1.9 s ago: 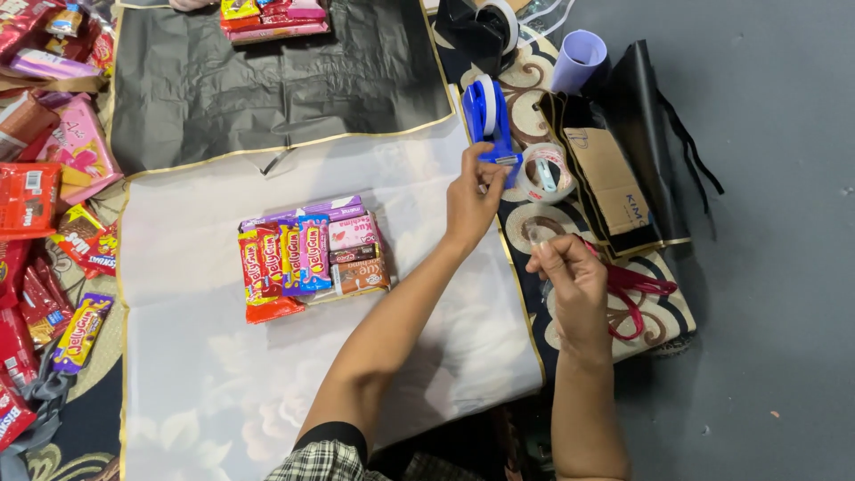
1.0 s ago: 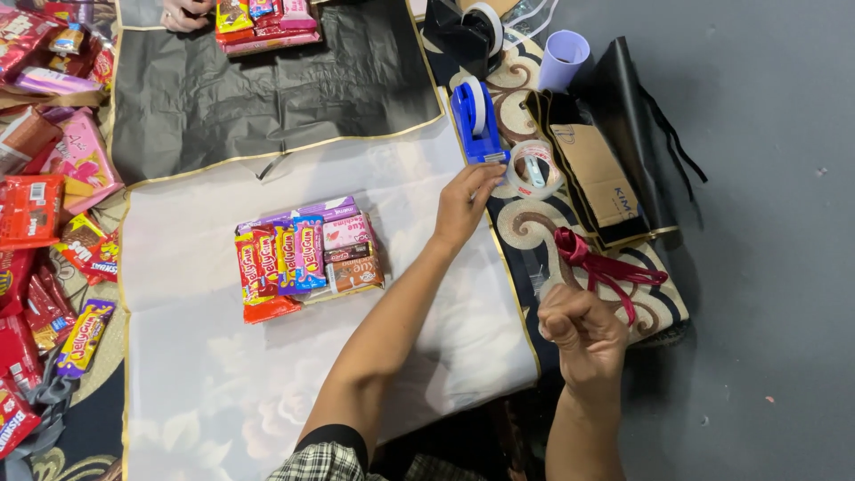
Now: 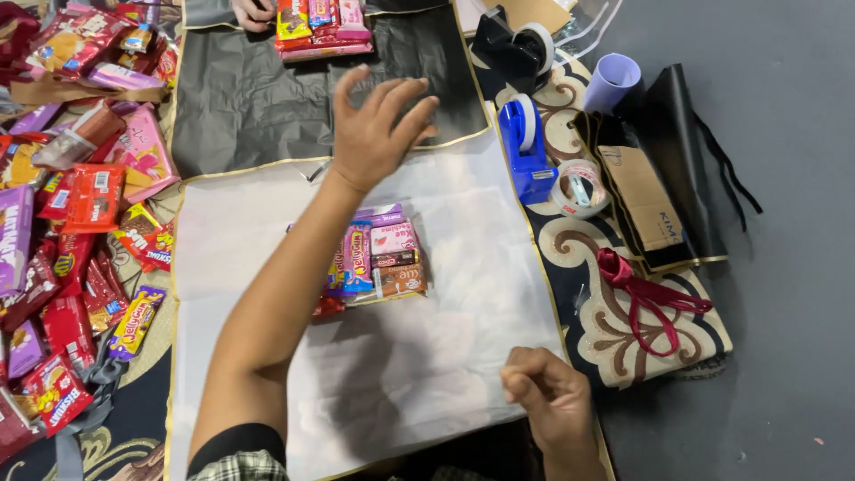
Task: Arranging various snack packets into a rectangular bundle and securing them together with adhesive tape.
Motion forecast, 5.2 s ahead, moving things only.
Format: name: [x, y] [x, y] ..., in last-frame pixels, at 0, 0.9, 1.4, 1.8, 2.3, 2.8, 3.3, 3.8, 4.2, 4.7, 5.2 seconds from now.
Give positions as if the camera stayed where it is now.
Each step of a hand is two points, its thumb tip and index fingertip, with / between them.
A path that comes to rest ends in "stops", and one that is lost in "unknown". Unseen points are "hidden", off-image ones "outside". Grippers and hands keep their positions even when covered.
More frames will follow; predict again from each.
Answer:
strip of clear tape: [492, 370] [408, 324] [409, 318] [409, 320] [399, 316] [395, 303] hidden hidden hidden hidden hidden
left hand: [439, 128]/[431, 100] [365, 143]/[364, 154] [368, 164]/[365, 177] [373, 176]/[368, 187] [372, 177]/[370, 189] [376, 181]/[374, 192] [374, 177]/[377, 184] [370, 169]/[372, 179] [371, 170]/[372, 179] [378, 182]/[373, 185] [370, 192]/[357, 175]
right hand: [512, 379]/[507, 380] [407, 339]/[405, 342] [408, 340]/[408, 337] [407, 337]/[410, 333] [400, 333]/[400, 326] [400, 317]/[397, 308] [403, 320]/[399, 316] [387, 218]/[395, 195] [389, 221]/[392, 194] [383, 221]/[380, 208] [382, 220]/[382, 211]

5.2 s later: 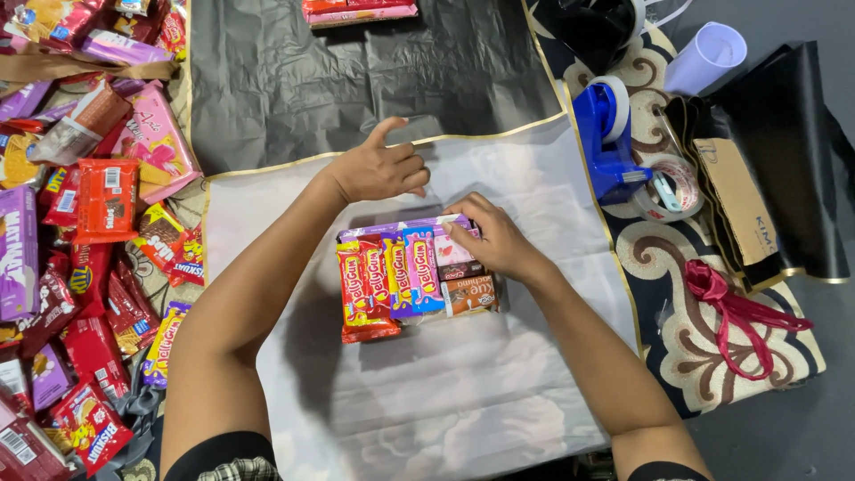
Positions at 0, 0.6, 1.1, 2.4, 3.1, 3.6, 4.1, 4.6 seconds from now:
left hand: [430, 194]/[413, 173] [440, 182]/[426, 183] [438, 181]/[411, 186] [432, 171]/[423, 175] [431, 196]/[417, 183] [442, 258]/[433, 220] stops
right hand: [447, 228]/[444, 216] [448, 229]/[445, 217] [447, 227]/[444, 216] [445, 230]/[436, 211] [446, 232]/[437, 211] [446, 230]/[441, 218] [456, 199]/[455, 225] [447, 207]/[451, 224]

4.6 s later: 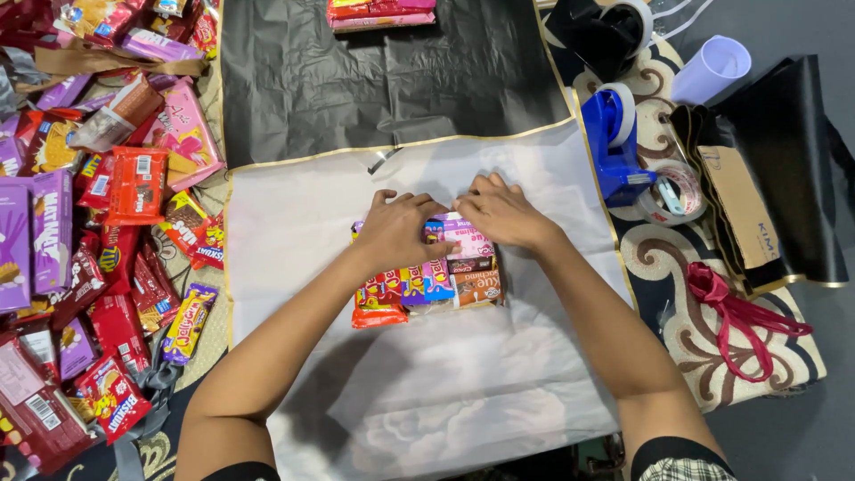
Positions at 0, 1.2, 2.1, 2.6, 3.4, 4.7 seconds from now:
left hand: [453, 248]/[444, 215] [352, 219]/[352, 188] [374, 251]/[372, 215] [386, 259]/[372, 215] [388, 271]/[384, 224] [312, 259]/[311, 233]
right hand: [459, 202]/[462, 220] [490, 273]/[484, 270] [498, 264]/[496, 268] [493, 264]/[475, 272] [492, 276]/[480, 271] [448, 281]/[464, 281]

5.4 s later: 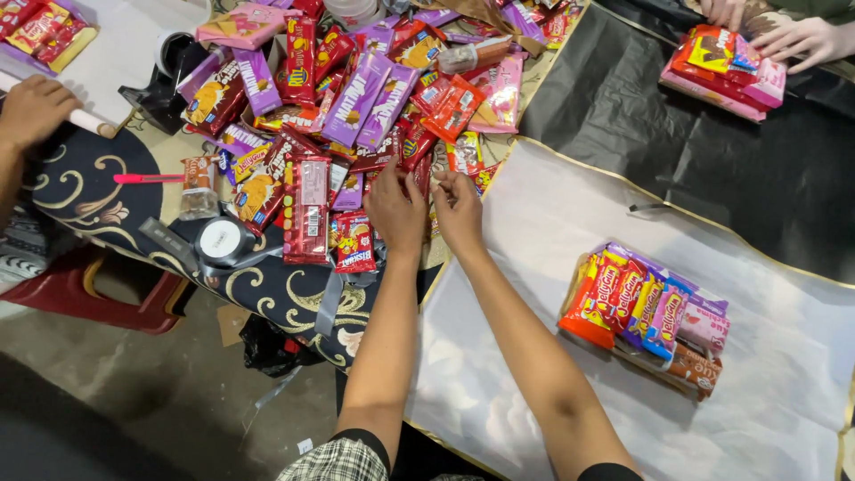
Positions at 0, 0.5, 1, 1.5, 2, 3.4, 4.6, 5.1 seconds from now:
maroon Marie Susu biscuit packet: [378, 151] [365, 146] [350, 140] [336, 134] [338, 132] [380, 141] [365, 135] [363, 134]
left hand: [408, 178]/[399, 159] [409, 165]/[390, 147] [390, 150]/[388, 150] [327, 155]/[325, 152] [328, 151]/[332, 151] [378, 167]/[368, 149] [369, 158]/[357, 141] [367, 158]/[355, 142]
right hand: [436, 186]/[439, 176] [414, 189]/[430, 161] [415, 193]/[432, 163] [480, 154]/[480, 140] [393, 211]/[397, 176] [448, 171]/[451, 160] [421, 142]/[410, 126] [428, 144]/[432, 134]

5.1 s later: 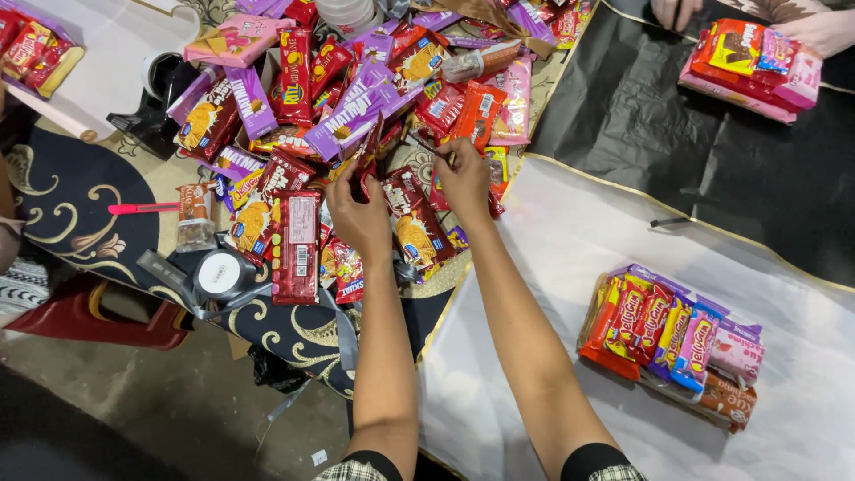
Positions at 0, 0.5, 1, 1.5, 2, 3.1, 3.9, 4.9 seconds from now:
small dark candy packet: [430, 148] [467, 192] [491, 210] [511, 218] [743, 349] [736, 379] [752, 386] [765, 391]
maroon Marie Susu biscuit packet: [366, 154] [390, 163] [381, 168] stops
left hand: [371, 184]/[358, 167] [437, 194]/[444, 190] [490, 206]/[490, 195] [495, 212]/[499, 200] [718, 340]/[742, 323] [731, 417]/[757, 355] stops
right hand: [435, 163]/[439, 152] [480, 208]/[478, 193] [493, 222]/[510, 216] [518, 225]/[529, 218] [752, 353]/[760, 346] [778, 384]/[785, 386] [771, 397]/[763, 384] [793, 405]/[797, 394]

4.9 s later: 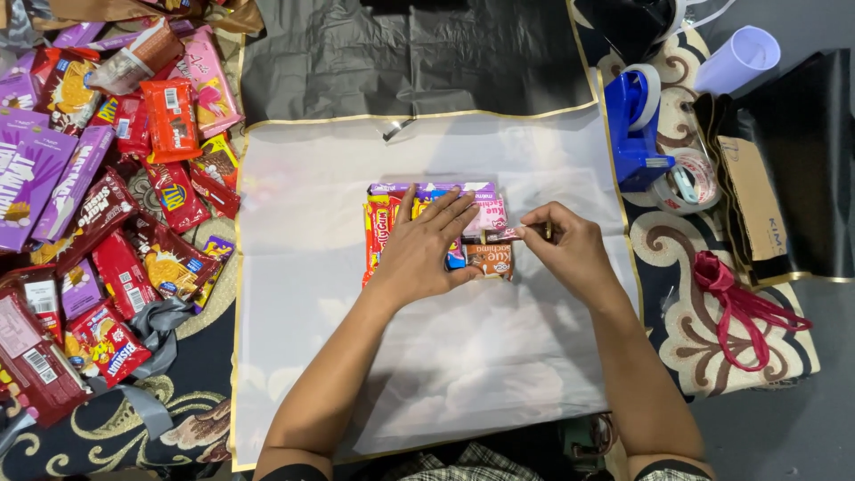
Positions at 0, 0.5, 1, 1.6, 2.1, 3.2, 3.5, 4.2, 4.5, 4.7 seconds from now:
small dark candy packet: [502, 234] [490, 236] stops
left hand: [481, 274]/[480, 209] [480, 275]/[479, 210] [480, 276]/[480, 209] [488, 264]/[484, 206] [485, 264]/[484, 201] [377, 190]/[398, 176] [367, 188]/[391, 172] [361, 181]/[387, 174] stops
right hand: [527, 232]/[526, 222] [512, 233]/[509, 226] [505, 234]/[509, 230] [511, 218]/[520, 216] [503, 233]/[506, 228] [508, 221]/[502, 180] [516, 220]/[501, 180] [527, 212]/[512, 174] [508, 223]/[495, 180] [520, 217]/[501, 179]

